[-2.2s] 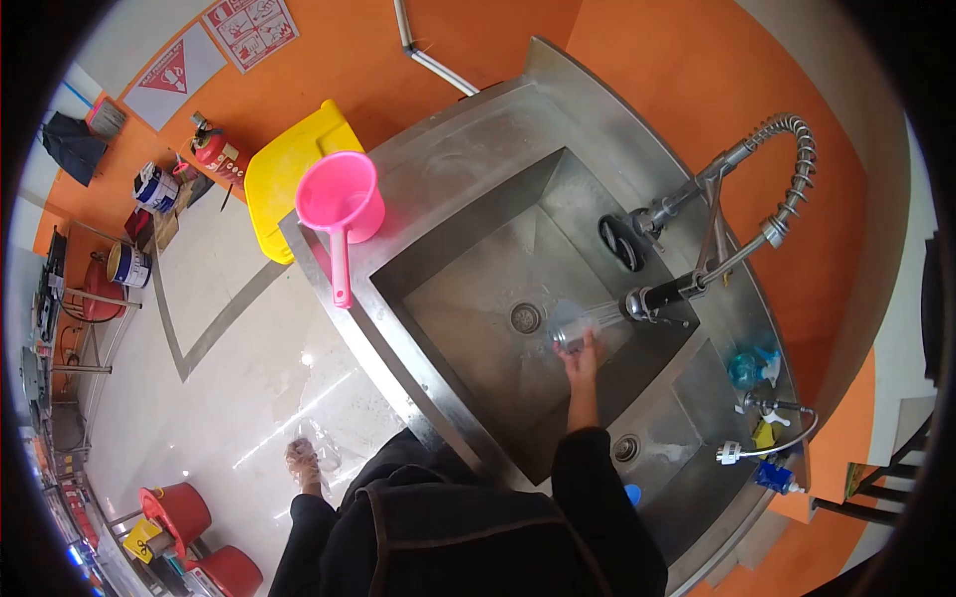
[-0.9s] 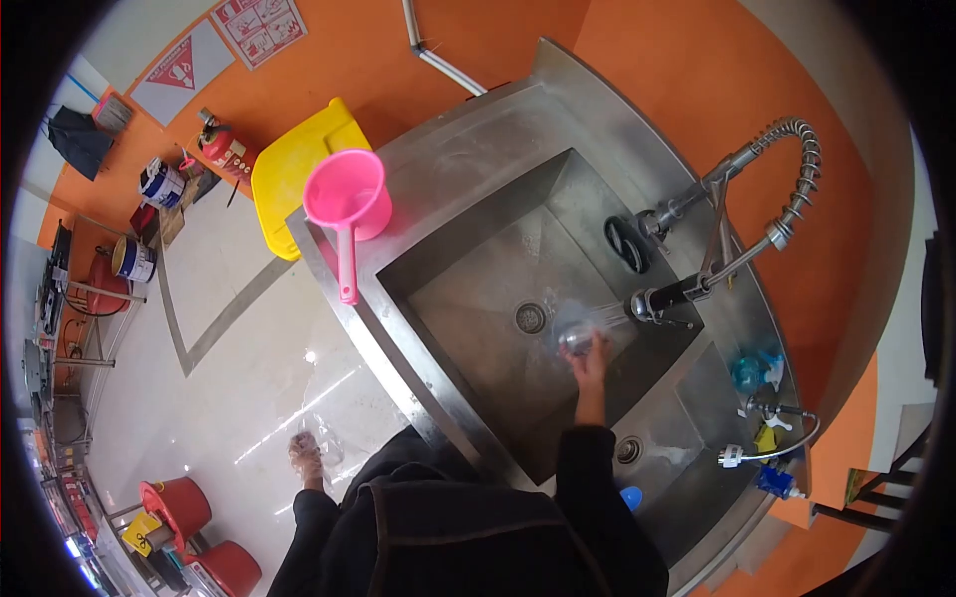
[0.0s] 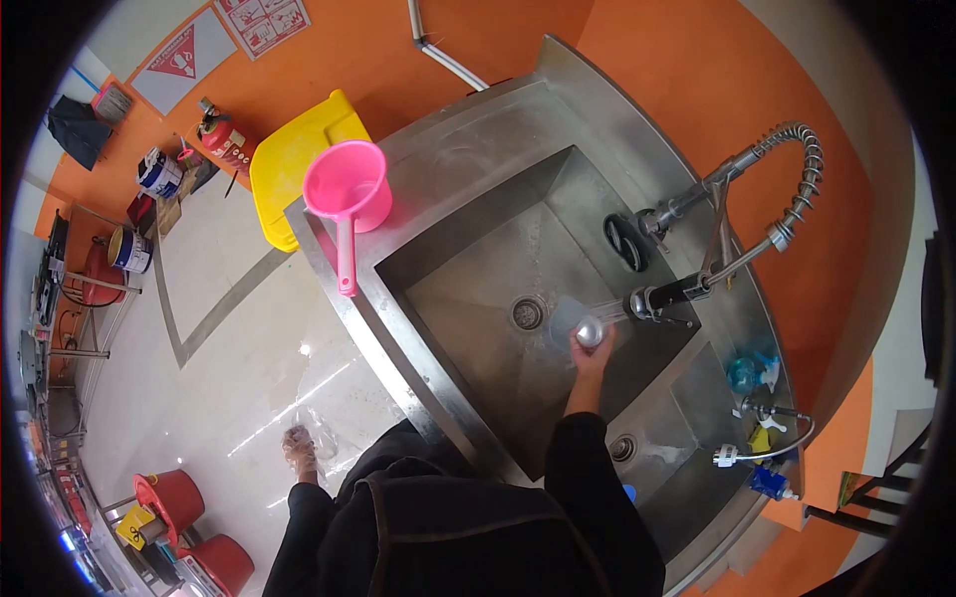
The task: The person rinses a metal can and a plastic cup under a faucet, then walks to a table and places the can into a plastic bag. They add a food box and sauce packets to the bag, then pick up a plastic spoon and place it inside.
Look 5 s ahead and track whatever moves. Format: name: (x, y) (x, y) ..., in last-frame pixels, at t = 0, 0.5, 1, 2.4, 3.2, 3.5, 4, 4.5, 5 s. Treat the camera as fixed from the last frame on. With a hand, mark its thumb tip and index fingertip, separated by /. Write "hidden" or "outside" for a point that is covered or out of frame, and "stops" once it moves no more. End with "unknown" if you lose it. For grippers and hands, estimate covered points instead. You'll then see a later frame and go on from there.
silver metal can with pink label: (590, 333) (598, 341) (565, 336) (724, 360) (662, 299) (592, 229) (601, 264) (522, 268) (526, 347)
right hand: (606, 319)/(589, 316) (607, 328)/(599, 326) (584, 327)/(579, 327) (692, 346)/(755, 334) (591, 251)/(660, 263) (574, 233)/(646, 243) (542, 247)/(641, 257) (457, 258)/(508, 241) (523, 342)/(556, 328)

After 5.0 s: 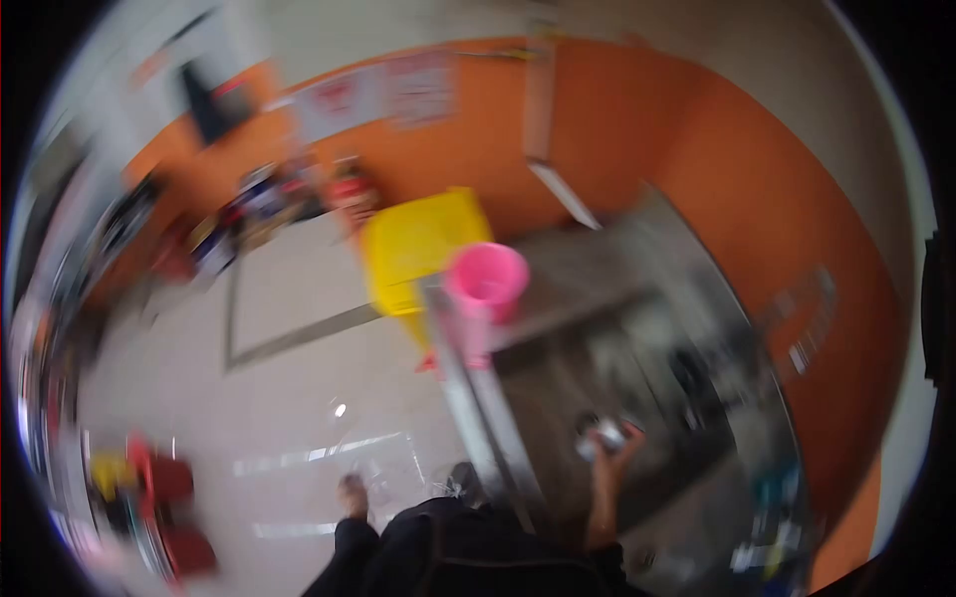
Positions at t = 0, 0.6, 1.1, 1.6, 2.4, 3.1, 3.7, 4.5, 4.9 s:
silver metal can with pink label: (603, 437) (687, 461) (702, 466) (706, 383) (737, 526) (127, 528) (89, 398) (77, 352) (77, 337)
small clear plastic bag: (372, 485) (389, 469) (385, 477) (389, 479) (352, 512) outside (198, 554) (110, 431) (89, 401)
left hand: (352, 477)/(356, 475) (382, 453)/(378, 453) (377, 458)/(373, 460) (378, 461)/(378, 462) (336, 503)/(335, 504) outside (194, 563)/(201, 565) (107, 435)/(109, 437) (86, 406)/(87, 408)
right hand: (602, 433)/(629, 426) (703, 459)/(712, 462) (717, 462)/(727, 468) (698, 392)/(715, 375) (715, 525)/(745, 526) (129, 544)/(117, 525) (88, 402)/(89, 390) (73, 354)/(79, 350) (75, 342)/(78, 337)

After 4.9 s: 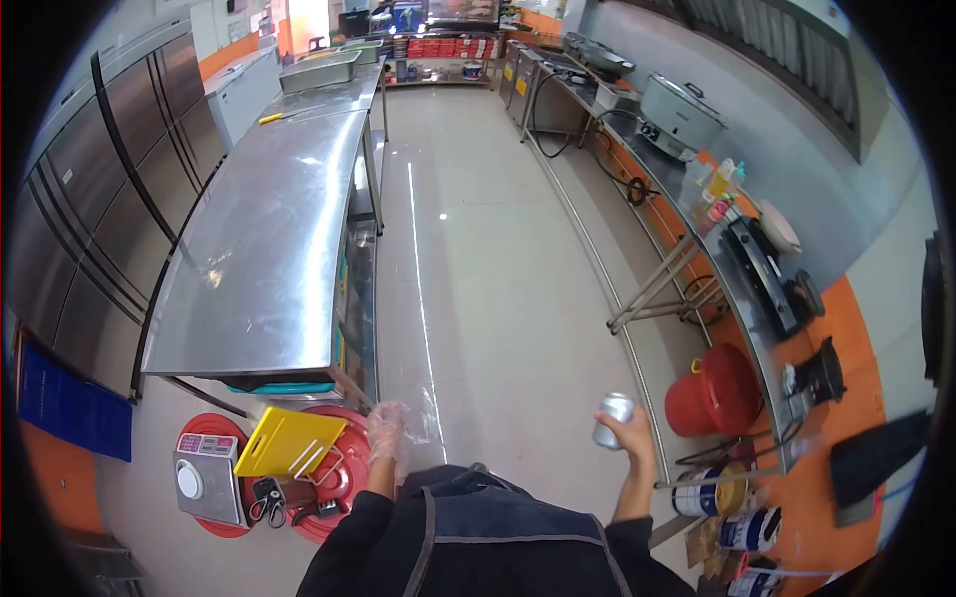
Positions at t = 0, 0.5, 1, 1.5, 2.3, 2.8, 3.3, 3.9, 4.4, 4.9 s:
silver metal can with pink label: (612, 421) (557, 270) (539, 184) (446, 70) (435, 41) (410, 35) (380, 32) (335, 45) (309, 36) (301, 31)
small clear plastic bag: (417, 427) (425, 212) (459, 141) (441, 93) (431, 42) (407, 33) (378, 31) (335, 45) (308, 36) (301, 30)
left hand: (397, 405)/(397, 405) (409, 206)/(405, 211) (444, 135)/(442, 141) (436, 83)/(436, 89) (429, 39)/(431, 41) (405, 28)/(405, 29) (373, 31)/(373, 32) (330, 43)/(329, 45) (308, 35)/(306, 36) (300, 29)/(300, 29)
right hand: (599, 419)/(612, 403) (546, 272)/(563, 265) (531, 185)/(549, 181) (451, 65)/(449, 71) (436, 43)/(434, 39) (411, 37)/(409, 33) (381, 32)/(378, 30) (335, 43)/(336, 44) (311, 35)/(310, 34) (304, 30)/(302, 29)

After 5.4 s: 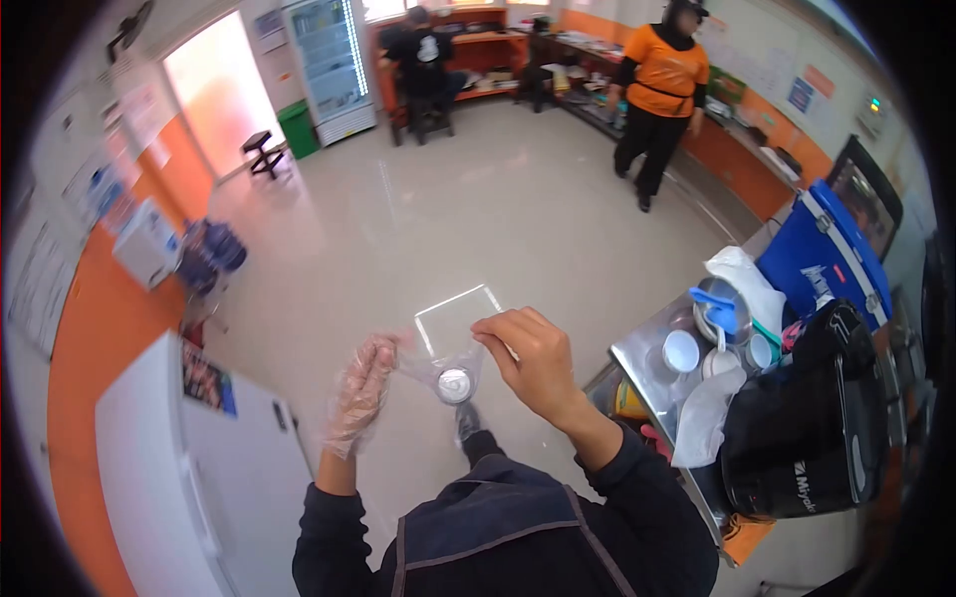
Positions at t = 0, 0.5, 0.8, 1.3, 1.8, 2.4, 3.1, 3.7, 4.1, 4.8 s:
silver metal can with pink label: (454, 384) (476, 191) (477, 135) (523, 91) (537, 67) (565, 51) (583, 40) (601, 46) (607, 52) (607, 52)
small clear plastic bag: (445, 364) (480, 181) (482, 129) (525, 89) (539, 66) (566, 50) (584, 40) (602, 46) (608, 53) (608, 53)
left hand: (398, 352)/(399, 347) (476, 125)/(489, 134) (480, 76)/(492, 88) (520, 53)/(529, 56) (534, 41)/(542, 37) (565, 30)/(565, 30) (584, 23)/(583, 23) (597, 30)/(597, 31) (603, 37)/(603, 39) (576, 29)/(575, 30)
right hand: (490, 334)/(488, 328) (477, 117)/(484, 115) (478, 92)/(485, 92) (527, 59)/(527, 60) (541, 45)/(541, 46) (567, 34)/(568, 33) (587, 26)/(587, 27) (608, 33)/(607, 34) (612, 39)/(612, 39) (598, 15)/(597, 15)

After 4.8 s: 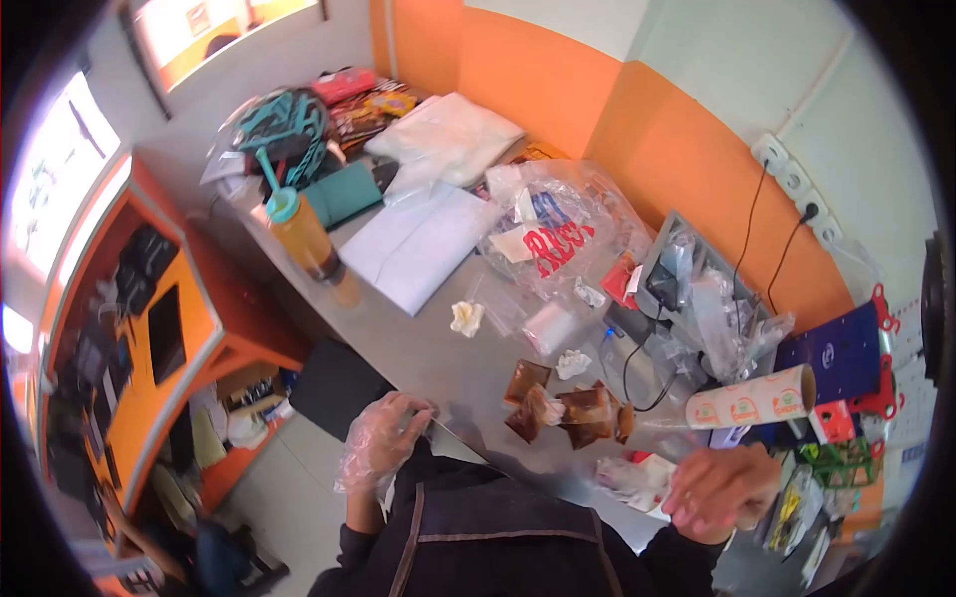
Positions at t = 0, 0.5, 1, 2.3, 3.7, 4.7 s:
large translucent plastic bag: (445, 143) (445, 143) (445, 143) (448, 148) (447, 294) (413, 425)
left hand: (429, 415)/(425, 408) (445, 314)/(447, 310) (523, 349)/(522, 346) (343, 268)/(345, 265) (390, 228)/(412, 234) (406, 472)/(404, 448)
right hand: (719, 523)/(705, 520) (582, 540)/(583, 532) (528, 553)/(532, 565) (435, 182)/(435, 178) (528, 202)/(518, 190) (406, 449)/(424, 453)

